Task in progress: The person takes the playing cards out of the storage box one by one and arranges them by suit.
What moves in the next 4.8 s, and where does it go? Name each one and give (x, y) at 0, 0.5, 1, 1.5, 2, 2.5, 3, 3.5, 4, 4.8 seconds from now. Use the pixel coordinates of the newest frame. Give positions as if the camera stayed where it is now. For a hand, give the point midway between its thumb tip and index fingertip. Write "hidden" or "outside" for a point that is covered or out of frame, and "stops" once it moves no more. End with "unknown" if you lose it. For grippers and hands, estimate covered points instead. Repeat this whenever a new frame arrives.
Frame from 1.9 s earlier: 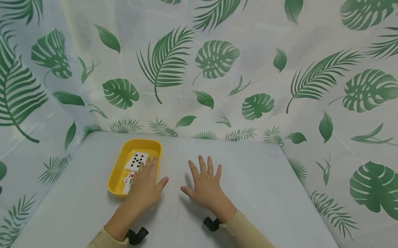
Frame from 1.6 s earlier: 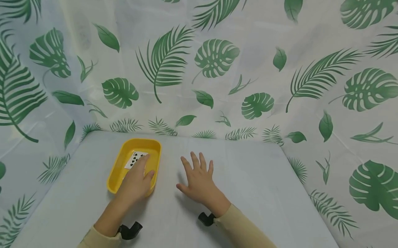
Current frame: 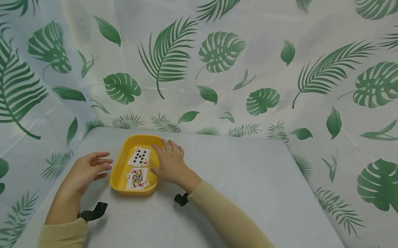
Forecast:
ten of spades playing card: (140, 157) (140, 157) (140, 157) (134, 159) (134, 159) (134, 160) (134, 159) (135, 157) (139, 156) (153, 152)
left hand: (117, 158) (120, 163) (122, 165) stops
right hand: (158, 156) (147, 155) (139, 155) (137, 157) (141, 158) (142, 158) (140, 156) (140, 154) (145, 153) (159, 151)

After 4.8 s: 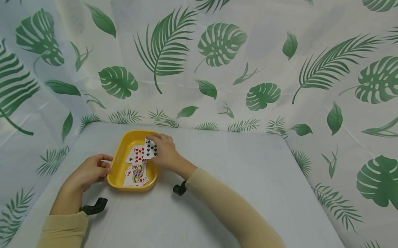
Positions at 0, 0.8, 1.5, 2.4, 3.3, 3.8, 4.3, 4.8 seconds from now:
ten of spades playing card: (150, 149) (168, 149) (174, 152) stops
right hand: (157, 148) (172, 148) (179, 151) (180, 150) (172, 145) (157, 149) (145, 152) (140, 154)

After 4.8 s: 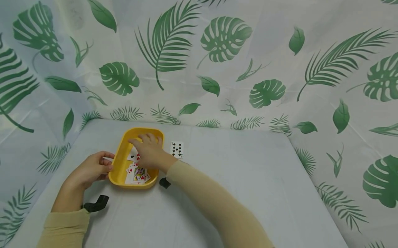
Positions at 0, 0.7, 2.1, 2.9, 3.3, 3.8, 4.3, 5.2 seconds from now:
ten of hearts playing card: (137, 156) (136, 158) (136, 151) (148, 143) (159, 141) (175, 144) (187, 147) (191, 150)
right hand: (141, 152) (142, 155) (138, 150) (153, 142) (162, 141) (179, 142) (189, 146) (195, 149)

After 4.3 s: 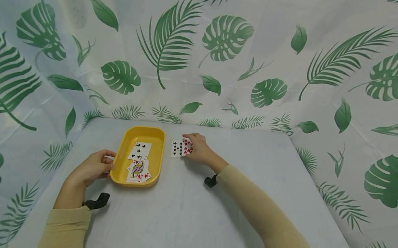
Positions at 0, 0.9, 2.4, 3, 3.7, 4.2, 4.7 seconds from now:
right hand: (190, 145) (196, 148) (162, 144) (141, 153) stops

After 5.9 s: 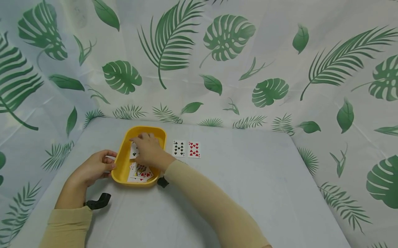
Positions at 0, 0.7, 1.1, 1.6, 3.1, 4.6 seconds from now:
five of clubs playing card: (135, 151) (140, 151) (146, 151) (158, 150) (188, 151) (210, 151)
right hand: (138, 150) (144, 149) (151, 149) (162, 149) (193, 149) (214, 149)

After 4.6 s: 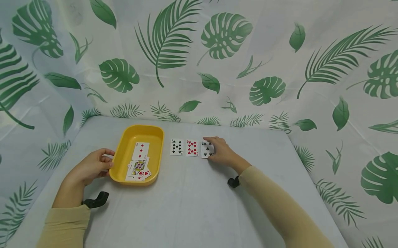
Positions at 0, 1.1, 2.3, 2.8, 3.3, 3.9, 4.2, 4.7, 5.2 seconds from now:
right hand: (212, 147) (205, 144) (170, 143) (156, 146) (147, 149) (140, 151) stops

